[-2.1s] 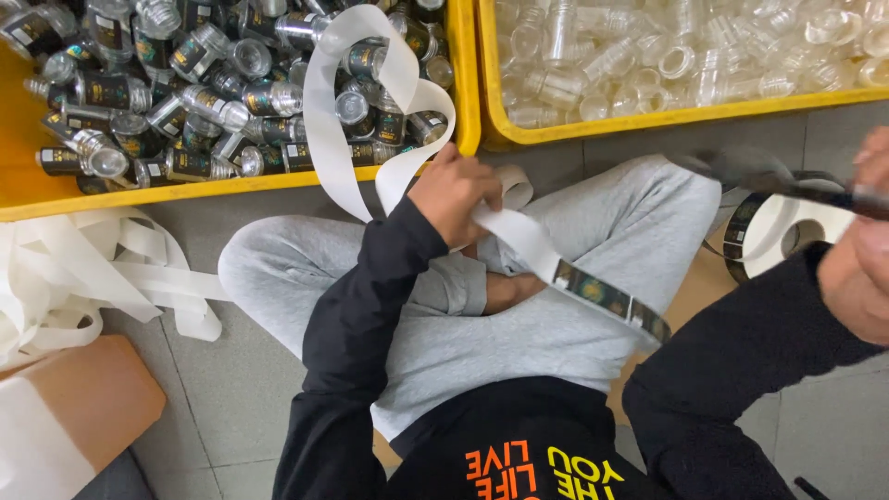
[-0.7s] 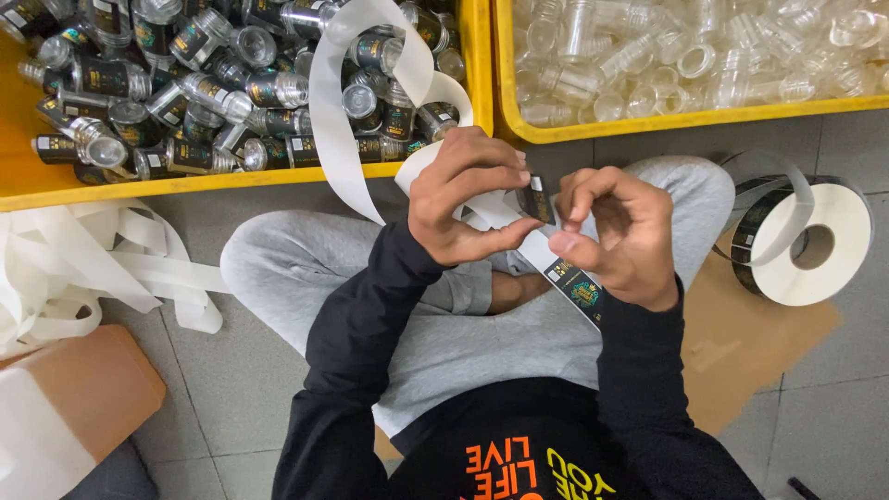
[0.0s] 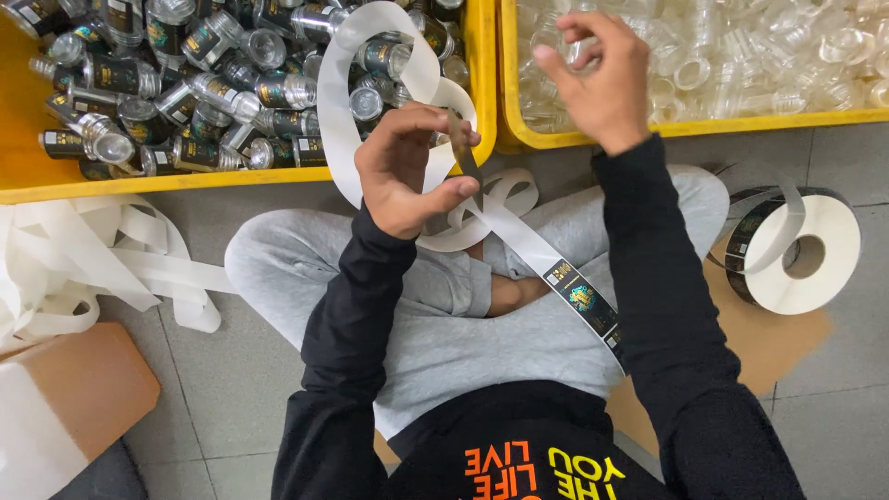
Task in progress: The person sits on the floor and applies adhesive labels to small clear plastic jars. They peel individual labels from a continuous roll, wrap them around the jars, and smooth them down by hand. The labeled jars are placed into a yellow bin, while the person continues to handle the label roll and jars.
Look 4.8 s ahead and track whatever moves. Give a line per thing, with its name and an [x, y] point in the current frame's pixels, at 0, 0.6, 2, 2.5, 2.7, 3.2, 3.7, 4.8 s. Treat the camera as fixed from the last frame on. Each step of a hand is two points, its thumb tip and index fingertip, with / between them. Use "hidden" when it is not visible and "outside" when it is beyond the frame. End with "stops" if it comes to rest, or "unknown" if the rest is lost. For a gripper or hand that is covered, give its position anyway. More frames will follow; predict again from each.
small clear plastic jar: [583, 50] [595, 50] [540, 156] [552, 177] [560, 182] [548, 176] [561, 176] [541, 178]
black printed adhesive label: [464, 153] [469, 149] [485, 180] [493, 180] [488, 173] [499, 195] [487, 187] [475, 189]
left hand: [476, 188]/[446, 126] [475, 182]/[445, 116] [487, 214]/[466, 149] [491, 224]/[477, 156] [493, 220]/[480, 169] [498, 247]/[491, 177] [491, 240]/[484, 171] [481, 237]/[477, 165]
right hand: [544, 57]/[557, 28] [601, 99]/[616, 54] [533, 214]/[559, 94] [525, 235]/[561, 133] [530, 236]/[572, 140] [520, 227]/[576, 113] [528, 216]/[567, 123] [522, 223]/[583, 141]

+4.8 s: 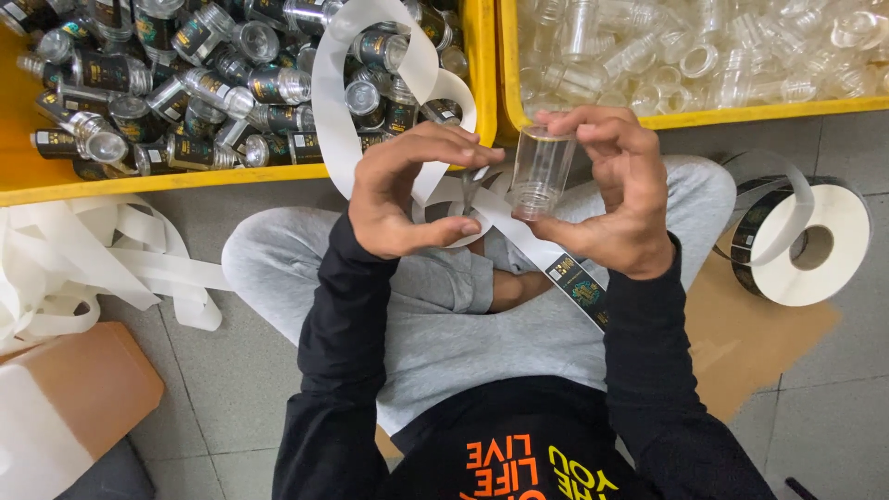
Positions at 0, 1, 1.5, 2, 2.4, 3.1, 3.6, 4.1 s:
small clear plastic jar: [540, 174] [542, 187] [541, 193] [537, 195] stops
black printed adhesive label: [471, 186] [477, 183] [502, 193] stops
left hand: [478, 235]/[472, 162] [481, 221]/[487, 185] [490, 223]/[511, 198] stops
right hand: [521, 220]/[583, 135] [527, 232]/[544, 147] [523, 232]/[539, 156] [520, 230]/[535, 160] stops

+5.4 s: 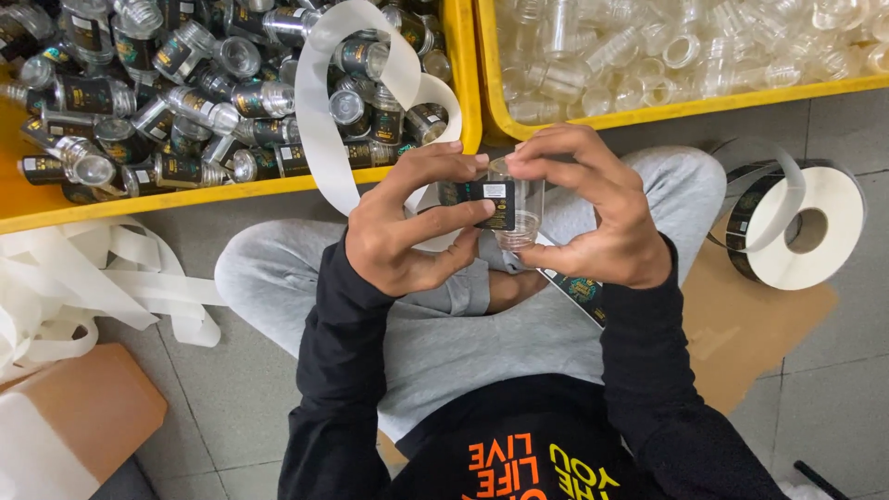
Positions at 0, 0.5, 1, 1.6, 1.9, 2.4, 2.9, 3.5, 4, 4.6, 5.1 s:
small clear plastic jar: [517, 203] [516, 203] [517, 205] [514, 207] [503, 216] [499, 220] [483, 194] [484, 177] [480, 182] [479, 187] [474, 189]
black printed adhesive label: [482, 200] [481, 201] [482, 202] [486, 202] [480, 213] [476, 216] [457, 200] [460, 184] [456, 188] stops
left hand: [474, 229]/[488, 210] [472, 228]/[487, 209] [474, 230]/[488, 211] [485, 248]/[492, 209] [515, 246]/[493, 177] [503, 242]/[483, 194] [473, 194]/[453, 176] [500, 212]/[457, 154] [484, 201]/[461, 148] [479, 199]/[463, 153] [460, 175]/[457, 167]
right hand: [512, 241]/[512, 173] [510, 241]/[513, 174] [510, 244]/[514, 177] [507, 247]/[515, 179] [492, 254]/[500, 190] [502, 261]/[495, 194] [486, 259]/[500, 155] [483, 230]/[498, 181] [491, 233]/[496, 195] [505, 235]/[495, 208] [489, 233]/[496, 211]

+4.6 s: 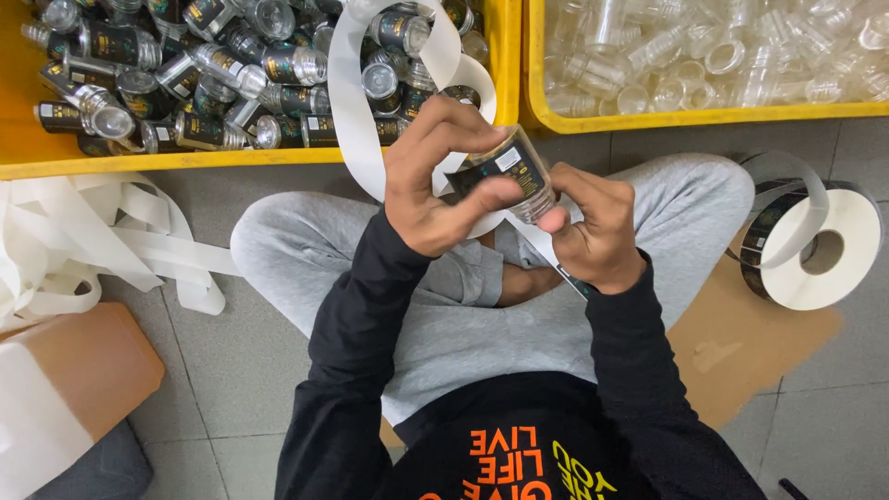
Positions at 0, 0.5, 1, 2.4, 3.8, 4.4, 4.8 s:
left hand: [522, 186]/[510, 138] [503, 160]/[500, 152] [510, 170]/[494, 159] [540, 226]/[505, 149] [531, 208]/[510, 143] [526, 202]/[514, 142] [517, 196]/[514, 142]
right hand: [545, 226]/[529, 198] [525, 223]/[529, 202] [523, 217]/[532, 202] [540, 206]/[512, 174] [554, 206]/[517, 218] [564, 207]/[505, 225] [570, 206]/[503, 227]

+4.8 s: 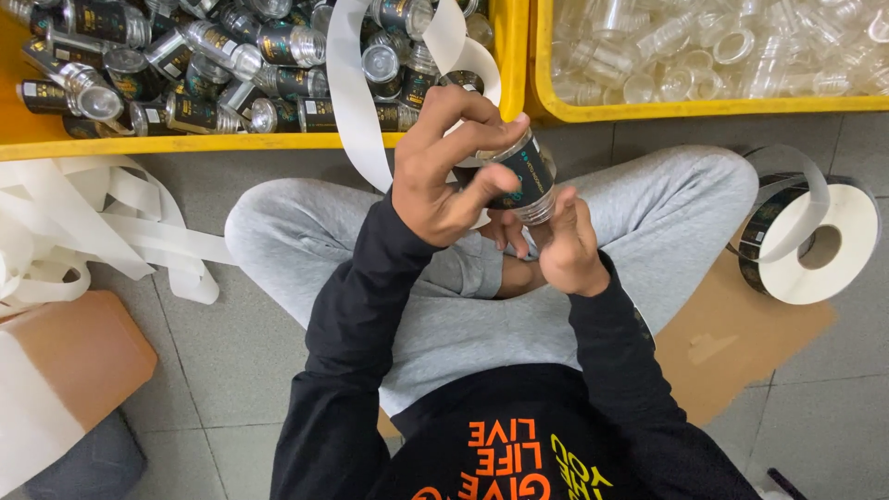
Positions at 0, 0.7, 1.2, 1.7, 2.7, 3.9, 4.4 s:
left hand: [525, 188]/[522, 131] [536, 196]/[527, 127] [519, 174]/[527, 127] [527, 196]/[528, 126] [518, 188]/[534, 133] [527, 191]/[507, 137] [539, 226]/[507, 150]
right hand: [576, 199]/[505, 219] [576, 190]/[509, 204] [571, 188]/[504, 227] [564, 187]/[498, 205] [558, 192]/[531, 240] [577, 206]/[507, 186] [541, 208]/[526, 229]

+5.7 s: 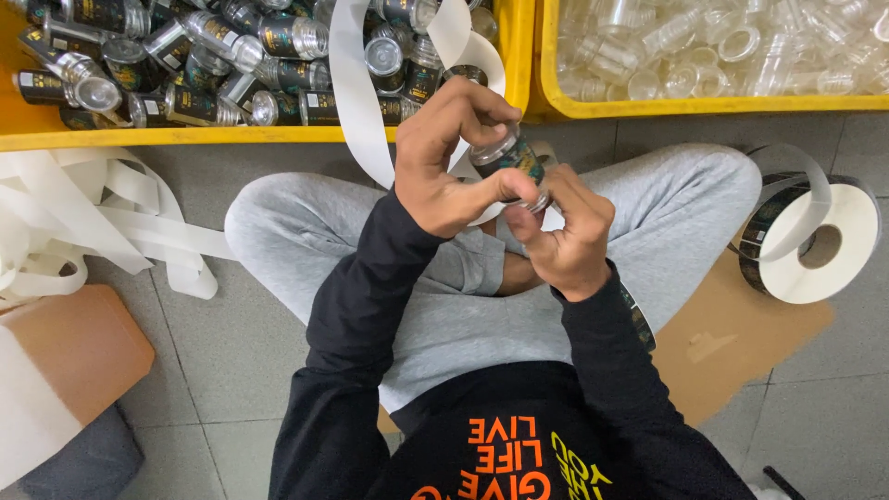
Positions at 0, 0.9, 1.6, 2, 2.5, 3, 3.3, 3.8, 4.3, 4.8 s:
small clear plastic jar: [510, 167] [520, 170] [515, 170] [538, 159] [526, 161] hidden hidden hidden hidden hidden
black printed adhesive label: [511, 167] [522, 175] [515, 172] [535, 184] [523, 178] hidden hidden hidden hidden hidden
long white backing strip with black labels: [551, 222] [551, 222] [551, 222] [554, 222] [544, 220] [507, 210] [509, 210] [506, 196] [567, 208] [535, 157]
left hand: [539, 194]/[483, 158] [526, 198]/[488, 160] [513, 195]/[467, 160] [518, 196]/[476, 153] [534, 188]/[530, 121] [286, 49]/[274, 20] [451, 102]/[421, 39] [504, 165]/[496, 135] [549, 224]/[562, 156] [454, 136]/[451, 83]
right hand: [499, 211]/[522, 201] [511, 220]/[526, 220] [544, 198]/[511, 219] [509, 200]/[546, 208] [501, 208]/[535, 185] [510, 211]/[525, 177] [515, 209]/[531, 176] [522, 215]/[531, 200] [567, 218]/[563, 178] [574, 236]/[566, 200]

